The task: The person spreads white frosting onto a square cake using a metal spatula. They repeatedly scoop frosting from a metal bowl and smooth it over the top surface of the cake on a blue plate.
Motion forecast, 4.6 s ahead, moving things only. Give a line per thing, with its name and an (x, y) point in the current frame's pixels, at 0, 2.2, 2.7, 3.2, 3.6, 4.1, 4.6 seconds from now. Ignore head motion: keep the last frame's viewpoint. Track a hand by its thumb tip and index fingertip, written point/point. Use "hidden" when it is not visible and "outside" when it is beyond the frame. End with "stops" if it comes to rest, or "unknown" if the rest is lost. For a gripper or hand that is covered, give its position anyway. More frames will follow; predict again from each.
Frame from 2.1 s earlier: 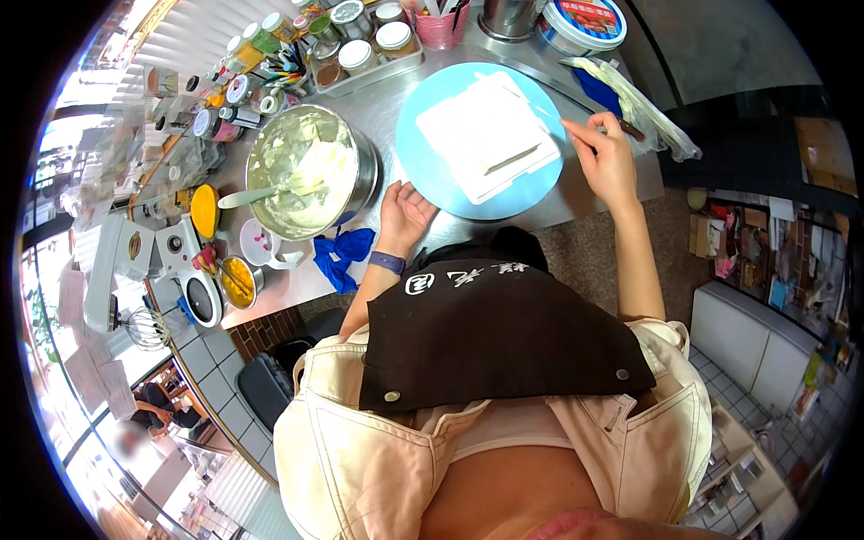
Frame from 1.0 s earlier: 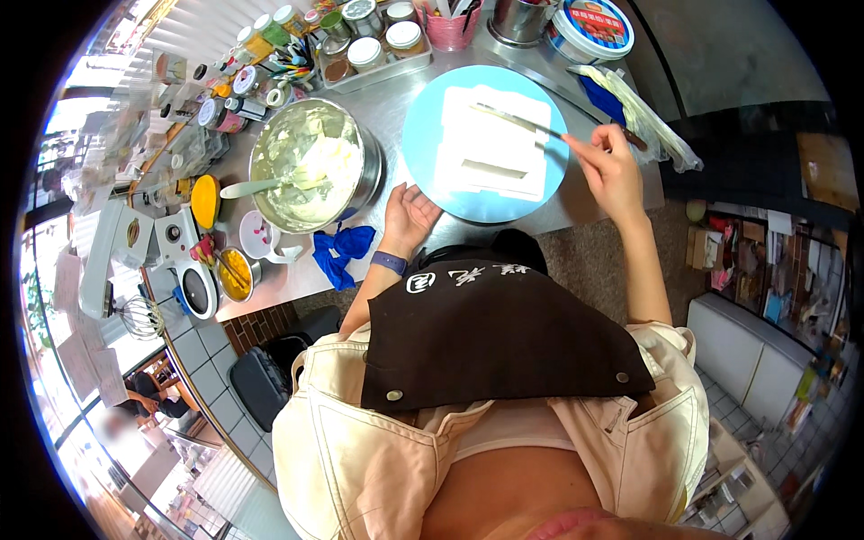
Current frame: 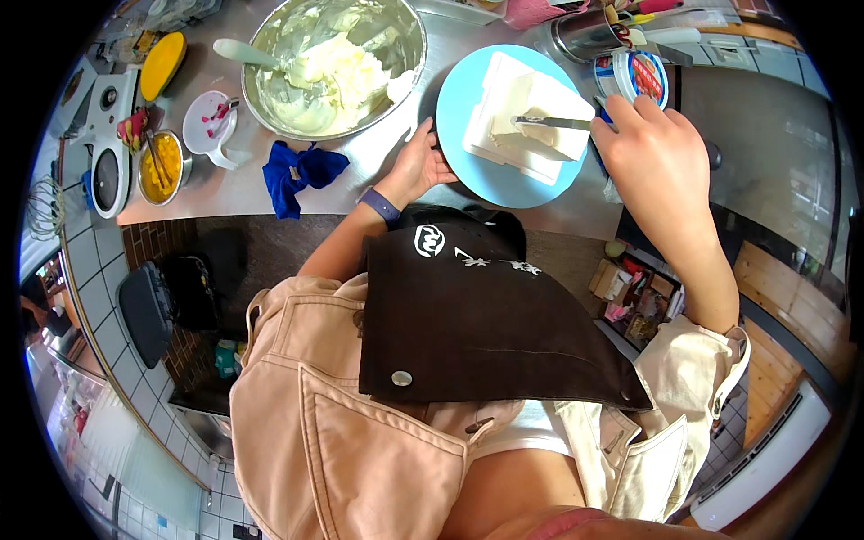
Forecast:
metal icing spatula: (567, 123) (544, 122) (548, 95) (551, 99) (559, 155) (553, 166) (540, 124)
left hand: (427, 117)/(458, 135) (413, 106)/(451, 126) (411, 106)/(446, 120) (410, 102)/(446, 113) (412, 101)/(441, 106) (423, 109)/(447, 120) (417, 115)/(442, 127)
right hand: (624, 143)/(624, 141) (611, 137)/(592, 118) (612, 110)/(609, 112) (610, 109)/(605, 109) (615, 156)/(614, 158) (614, 169)/(612, 170) (603, 139)/(599, 139)

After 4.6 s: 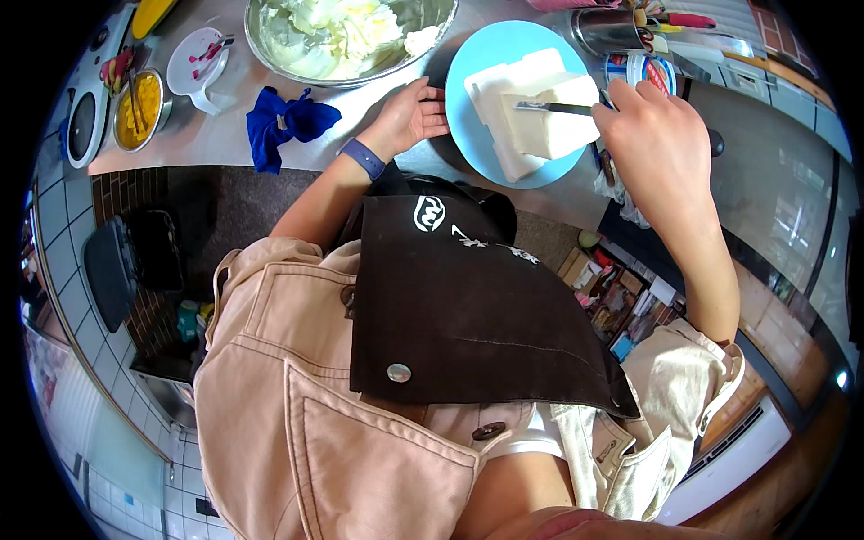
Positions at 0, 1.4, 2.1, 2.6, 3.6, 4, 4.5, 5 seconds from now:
metal icing spatula: (567, 108) (550, 92) (543, 107) (547, 106) (565, 123) (557, 90) stops
square white frosted cake on board: (545, 116) (543, 113) (541, 109) (543, 111) (546, 96) stops
right hand: (629, 137)/(625, 136) (607, 106)/(602, 105) (605, 124)/(600, 121) (603, 119)/(596, 116) (631, 152)/(628, 149) (618, 109)/(615, 111) (612, 109)/(609, 106) (611, 112)/(603, 103)

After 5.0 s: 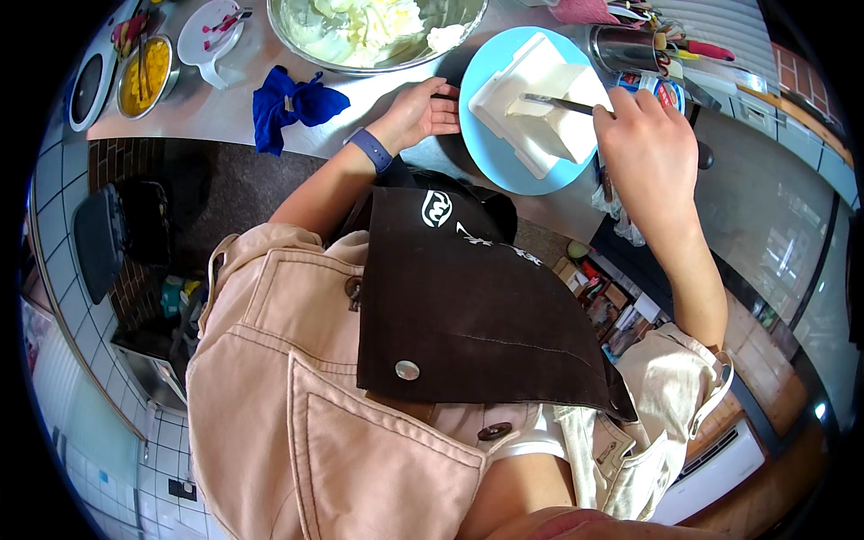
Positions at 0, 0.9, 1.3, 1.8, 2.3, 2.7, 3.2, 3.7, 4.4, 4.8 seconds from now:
metal icing spatula: (570, 105) (558, 96) (559, 91) (571, 111) (572, 129) (575, 121) (581, 108) (592, 74) (573, 109) (574, 117)
right hand: (624, 132)/(617, 123) (612, 118)/(609, 118) (618, 114)/(615, 115) (633, 125)/(627, 123) (627, 150)/(624, 148) (624, 147)/(625, 147) (628, 130)/(628, 131) (641, 95)/(637, 92) (630, 135)/(624, 131) (628, 138)/(625, 139)

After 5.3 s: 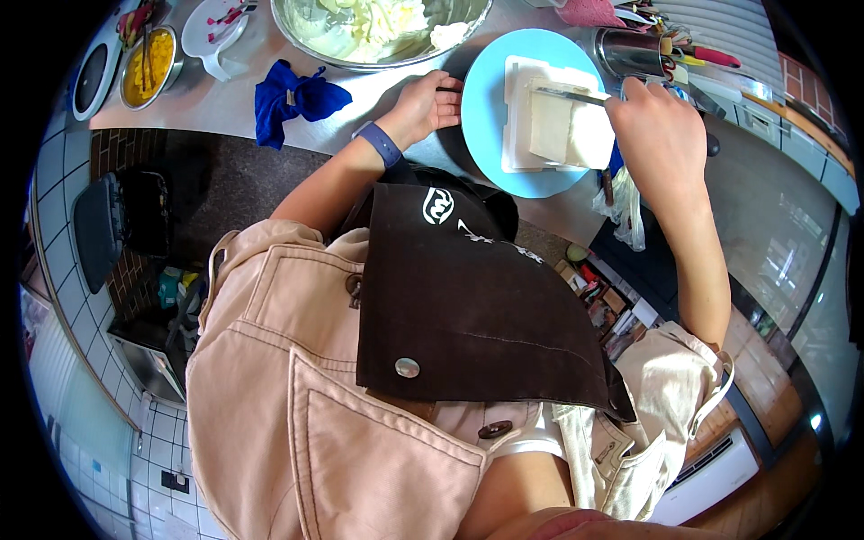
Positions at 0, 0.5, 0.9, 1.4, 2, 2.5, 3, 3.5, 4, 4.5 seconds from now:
metal icing spatula: (581, 97) (553, 111) (474, 88) (611, 159) (577, 164) (595, 158) (596, 153) (597, 147) (605, 141) (595, 144)
round blue cake turntable: (533, 113) (528, 112) (528, 109) (517, 106) (510, 102) stops
square white frosted cake on board: (564, 123) (557, 117) (548, 112) (529, 108) (516, 99) stops
left hand: (443, 73)/(460, 86) (447, 87)/(460, 101) (437, 95)/(451, 110) (418, 77)/(433, 89) (413, 78)/(428, 92) (408, 72)/(424, 85) (415, 79)/(431, 92) (412, 76)/(428, 91) (413, 82)/(427, 95) (401, 68)/(417, 80)
right hand: (632, 120)/(630, 119) (616, 169)/(602, 138) (502, 158)/(500, 119) (604, 206)/(612, 193) (576, 212)/(586, 197) (588, 205)/(597, 191) (589, 202)/(597, 188) (590, 193)/(598, 179) (597, 185)/(604, 171) (588, 189)/(596, 174)

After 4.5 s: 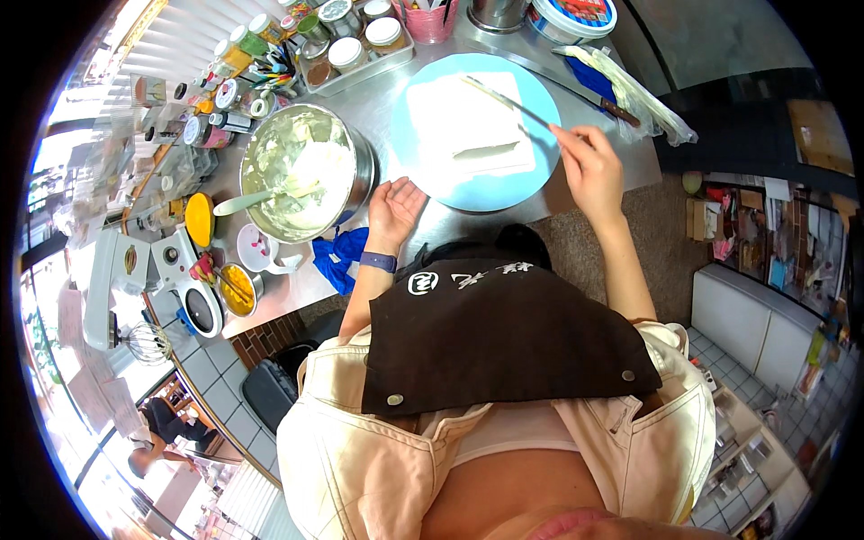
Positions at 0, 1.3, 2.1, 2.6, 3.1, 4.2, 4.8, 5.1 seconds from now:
metal icing spatula: (524, 111) (528, 128) (532, 109) (533, 105) (541, 107) (546, 144) (528, 171) (563, 131)
left hand: (388, 182)/(406, 179) (385, 181)/(403, 176) (395, 181)/(413, 178) (388, 175)/(405, 169) (395, 177)/(415, 173) (420, 173)/(448, 169) (397, 179)/(419, 172) (405, 181)/(429, 173)
right hand: (561, 147)/(551, 130) (573, 156)/(561, 137) (574, 143)/(561, 126) (573, 139)/(561, 124) (582, 142)/(570, 124) (580, 195)/(575, 175) (562, 204)/(555, 183) (589, 172)/(583, 150)

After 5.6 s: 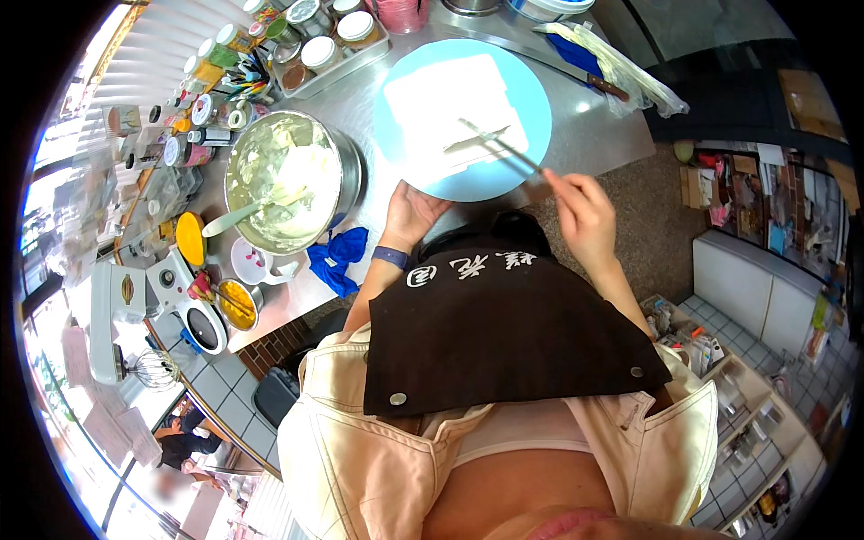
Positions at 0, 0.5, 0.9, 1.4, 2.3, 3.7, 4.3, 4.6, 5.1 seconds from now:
metal icing spatula: (514, 153) (521, 153) (528, 110) (500, 116) (516, 100) (508, 115) (498, 65) (455, 65) (443, 71)
square white frosted cake on board: (452, 112) (457, 112) (467, 113) (468, 115) (471, 113) (469, 112) (478, 109) (485, 108) (490, 104)
left hand: (406, 174)/(437, 168) (386, 174)/(410, 164) (389, 173)/(414, 163) (395, 173)/(422, 165) (406, 175)/(433, 171) (407, 174)/(436, 169) (410, 169)/(447, 166) (391, 166)/(425, 155) (400, 163)/(433, 156)
right hand: (562, 190)/(552, 170) (564, 198)/(555, 179) (565, 163)/(557, 137) (549, 167)/(534, 139) (559, 153)/(546, 126) (555, 161)/(538, 137) (565, 83)/(547, 70) (514, 36)/(501, 34) (487, 28)/(477, 27)

